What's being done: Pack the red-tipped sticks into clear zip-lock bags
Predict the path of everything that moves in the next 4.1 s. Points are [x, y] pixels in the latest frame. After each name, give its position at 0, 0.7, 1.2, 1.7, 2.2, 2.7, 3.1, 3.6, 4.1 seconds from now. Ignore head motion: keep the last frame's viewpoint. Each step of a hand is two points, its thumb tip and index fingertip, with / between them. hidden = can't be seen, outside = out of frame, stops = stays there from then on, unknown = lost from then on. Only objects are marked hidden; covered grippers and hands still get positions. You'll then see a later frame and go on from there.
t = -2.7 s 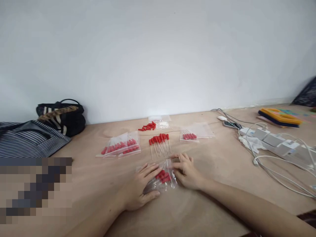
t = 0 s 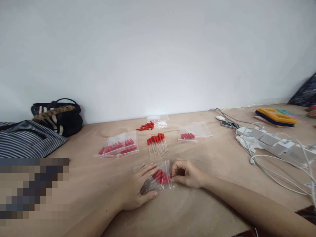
red-tipped stick: [167, 180] [161, 183] [161, 183] [161, 183] [161, 183] hidden hidden hidden hidden
red-tipped stick: [164, 140] [164, 140] [164, 139] [167, 137] [181, 152] [172, 158] [164, 165] [161, 169] [163, 170]
right hand: [171, 180]/[174, 178] [169, 145]/[170, 147] [161, 138]/[162, 138] [166, 134]/[164, 131] [183, 148]/[184, 144] [175, 157]/[178, 153] [166, 163]/[163, 166] [167, 169]/[160, 166] [167, 173]/[161, 168]

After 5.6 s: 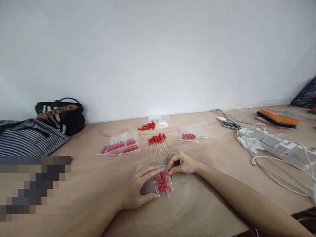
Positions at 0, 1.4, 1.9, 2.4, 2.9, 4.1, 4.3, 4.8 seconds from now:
clear zip-lock bag of red-tipped sticks: [157, 181] [155, 180] [168, 175] [186, 142] [182, 148] [179, 147] stops
left hand: [156, 196]/[161, 170] [155, 197]/[158, 168] [155, 197]/[155, 165] [164, 175]/[169, 167] [180, 159]/[181, 158] [176, 159]/[176, 159] [174, 159]/[173, 160] [175, 156]/[174, 159]
right hand: [169, 177]/[167, 171] [166, 171]/[160, 161] [178, 159]/[178, 161] [199, 139]/[199, 141] [190, 154]/[190, 145] [194, 156]/[186, 153] [193, 154]/[188, 153] [178, 155]/[177, 152]

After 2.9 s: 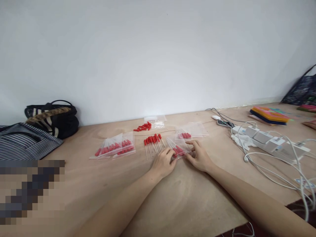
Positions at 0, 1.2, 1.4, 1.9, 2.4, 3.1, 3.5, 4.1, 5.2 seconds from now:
left hand: [176, 159]/[177, 158] [172, 159]/[171, 159] [170, 159]/[169, 160] [171, 156]/[170, 159] [171, 154]/[171, 159] [171, 154]/[170, 159] [171, 154]/[171, 159] [172, 157]/[172, 160] [171, 153]/[172, 156]
right hand: [186, 153]/[185, 145] [190, 156]/[182, 152] [189, 153]/[184, 153] [174, 155]/[173, 152] [176, 152]/[174, 152] [175, 150]/[176, 149] [180, 154]/[176, 149] [188, 153]/[187, 155] [185, 152]/[184, 153]

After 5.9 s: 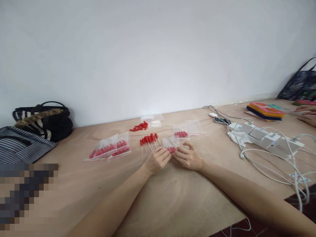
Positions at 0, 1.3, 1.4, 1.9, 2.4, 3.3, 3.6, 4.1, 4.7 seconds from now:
clear zip-lock bag of red-tipped sticks: [170, 145] [178, 132] stops
clear zip-lock bag: [193, 127] [193, 127] [194, 127] [206, 119] [141, 193] [141, 184] stops
left hand: [171, 156]/[171, 158] [143, 180]/[149, 179] [145, 179]/[151, 178] [145, 179]/[151, 177] [136, 179]/[140, 171] [160, 194]/[158, 166] stops
right hand: [176, 155]/[174, 157] [187, 135]/[183, 131] [193, 130]/[193, 126] [203, 122]/[203, 122] [154, 172]/[156, 168] [170, 176]/[162, 176] [170, 178]/[164, 179] [171, 181]/[162, 182] [169, 186]/[163, 185]

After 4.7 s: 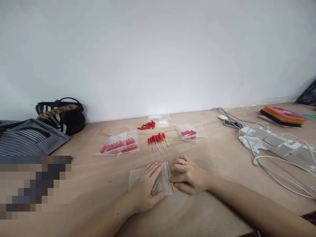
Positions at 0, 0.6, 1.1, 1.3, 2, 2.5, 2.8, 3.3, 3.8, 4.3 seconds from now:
clear zip-lock bag: [152, 180] [152, 180] [151, 179] [152, 179] [153, 179] [152, 176] [152, 175] stops
red-tipped stick: [164, 138] [164, 138] [164, 138] [164, 138] [164, 138] [164, 138] [164, 138] [164, 138] [165, 138] [173, 137]
left hand: [166, 194]/[165, 167] [166, 192]/[166, 169] [166, 192]/[167, 171] [166, 192]/[166, 171] [166, 195]/[164, 165] [158, 192]/[156, 162] [158, 191]/[155, 161] [156, 179]/[156, 159] [155, 181]/[155, 160] [156, 183]/[156, 160]
right hand: [176, 186]/[170, 184] [177, 185]/[172, 181] [176, 187]/[171, 183] [175, 188]/[168, 181] [176, 206]/[162, 184] [175, 209]/[157, 183] [174, 209]/[156, 185] [173, 206]/[155, 181] [166, 136]/[168, 132] [172, 134]/[171, 125]

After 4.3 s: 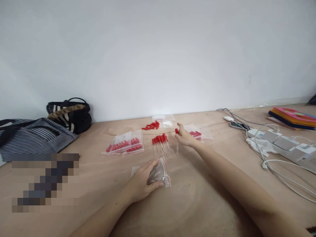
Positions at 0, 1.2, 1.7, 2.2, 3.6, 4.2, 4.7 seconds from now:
red-tipped stick: [177, 138] [163, 175] [159, 179] [157, 176] stops
red-tipped stick: [165, 140] [165, 140] [165, 140] [167, 140] [173, 162] [160, 176] [162, 177]
left hand: [161, 183]/[160, 161] [163, 184]/[164, 162] [163, 192]/[163, 162] [155, 192]/[156, 165] [157, 189]/[158, 164] [158, 190]/[159, 166] [158, 192]/[160, 166]
right hand: [176, 135]/[175, 125] [168, 172]/[166, 167] [165, 175]/[163, 179] [168, 138]/[168, 138] [177, 155]/[179, 157] [165, 172]/[169, 174] [166, 141]/[164, 136]

